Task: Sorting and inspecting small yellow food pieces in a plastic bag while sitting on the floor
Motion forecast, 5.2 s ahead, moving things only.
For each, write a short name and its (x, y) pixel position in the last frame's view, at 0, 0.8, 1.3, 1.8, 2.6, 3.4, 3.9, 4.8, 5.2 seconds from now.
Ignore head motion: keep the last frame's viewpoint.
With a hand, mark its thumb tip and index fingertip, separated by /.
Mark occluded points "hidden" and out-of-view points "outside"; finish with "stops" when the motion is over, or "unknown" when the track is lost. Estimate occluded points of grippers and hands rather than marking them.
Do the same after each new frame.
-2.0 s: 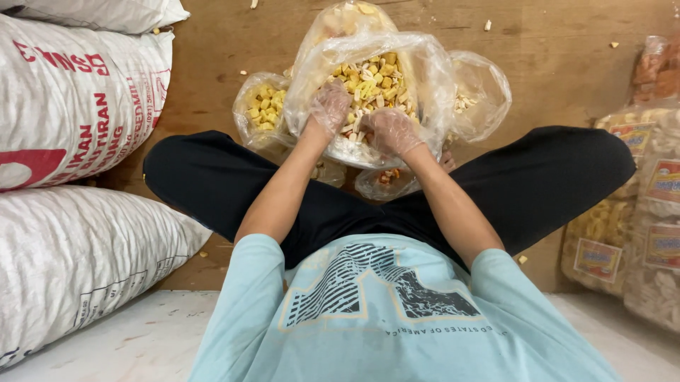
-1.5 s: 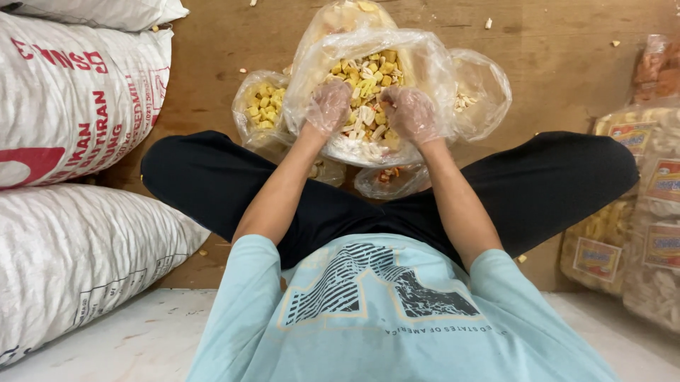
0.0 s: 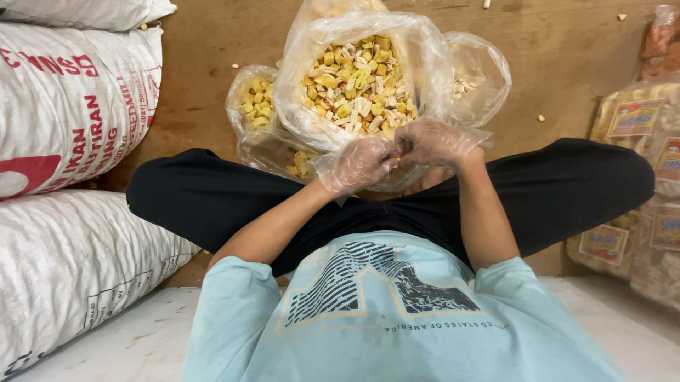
small orange food piece: hidden hidden hidden hidden hidden hidden hidden (368, 100) (377, 125)
left hand: (397, 162)/(392, 157) (360, 109)/(364, 108) (341, 95)/(345, 95) (344, 97)/(347, 99) (338, 94)/(345, 90) (348, 103)/(336, 100) (337, 108)/(331, 109) (356, 94)/(358, 90) (377, 130)/(380, 122)
right hand: (401, 166)/(403, 153) (394, 138)/(397, 128) (370, 120)/(371, 117) (363, 120)/(370, 113) (367, 108)/(372, 103) (367, 109)/(372, 105) (368, 109)/(373, 104) (367, 103)/(371, 97) (378, 134)/(385, 127)

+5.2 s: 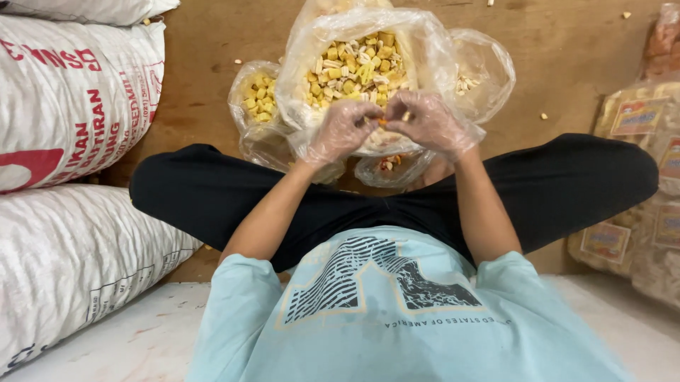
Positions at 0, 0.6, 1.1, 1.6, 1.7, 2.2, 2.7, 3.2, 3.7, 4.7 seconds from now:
small orange food piece: (381, 121) (401, 160) hidden hidden hidden hidden hidden hidden hidden hidden
small orange food piece: hidden hidden hidden hidden hidden hidden (376, 98) (367, 94) (392, 143) hidden
left hand: (381, 126)/(384, 119) (401, 164)/(404, 155) (363, 118)/(367, 110) (357, 127)/(355, 117) (349, 127)/(350, 119) (335, 107)/(339, 108) (348, 108)/(347, 111) (363, 104)/(364, 108) (390, 140)/(391, 138) (361, 122)/(362, 121)
right hand: (382, 130)/(390, 123) (409, 159)/(409, 150) (387, 119)/(384, 114) (364, 123)/(361, 112) (364, 126)/(359, 111) (364, 131)/(365, 118) (379, 107)/(378, 97) (374, 106)/(370, 98) (395, 142)/(394, 140) (377, 114)/(370, 114)

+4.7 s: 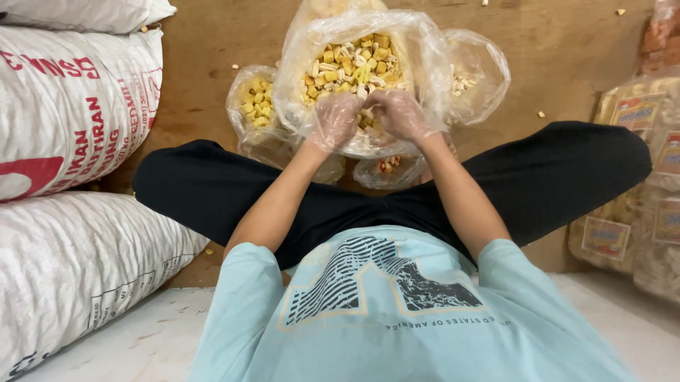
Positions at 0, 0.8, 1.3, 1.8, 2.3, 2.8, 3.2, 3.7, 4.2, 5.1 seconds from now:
small orange and white food piece: hidden hidden hidden hidden (360, 92) (360, 90) (359, 94) (380, 122) (396, 165) hidden
left hand: (359, 121)/(359, 120) (334, 122)/(336, 125) (335, 112)/(335, 120) (338, 120)/(338, 124) (352, 101)/(353, 99) (363, 98)/(355, 96) (362, 98)/(359, 93) (379, 124)/(377, 124) (395, 167)/(394, 158) (312, 104)/(314, 111)
right hand: (373, 113)/(367, 112) (366, 99)/(369, 93) (370, 93)/(375, 88) (371, 95)/(374, 89) (365, 97)/(365, 92) (367, 90)/(363, 84) (360, 91)/(358, 82) (383, 124)/(383, 120) (404, 165)/(405, 157) (357, 121)/(352, 121)

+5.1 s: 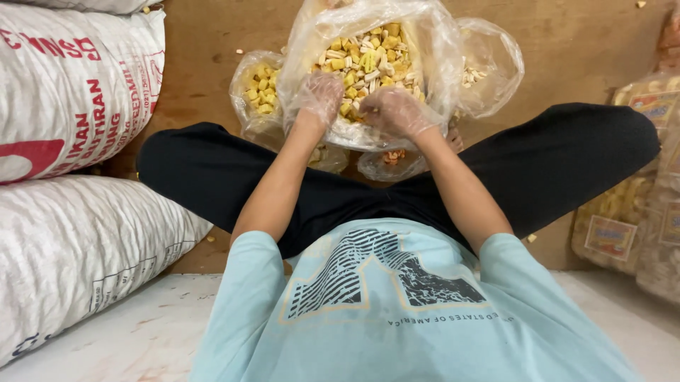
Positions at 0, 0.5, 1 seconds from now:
left hand: (320, 93)/(323, 101) (301, 78)/(314, 68) (337, 73)/(340, 88)
right hand: (367, 113)/(361, 113) (352, 125)/(350, 117) (363, 104)/(362, 101)

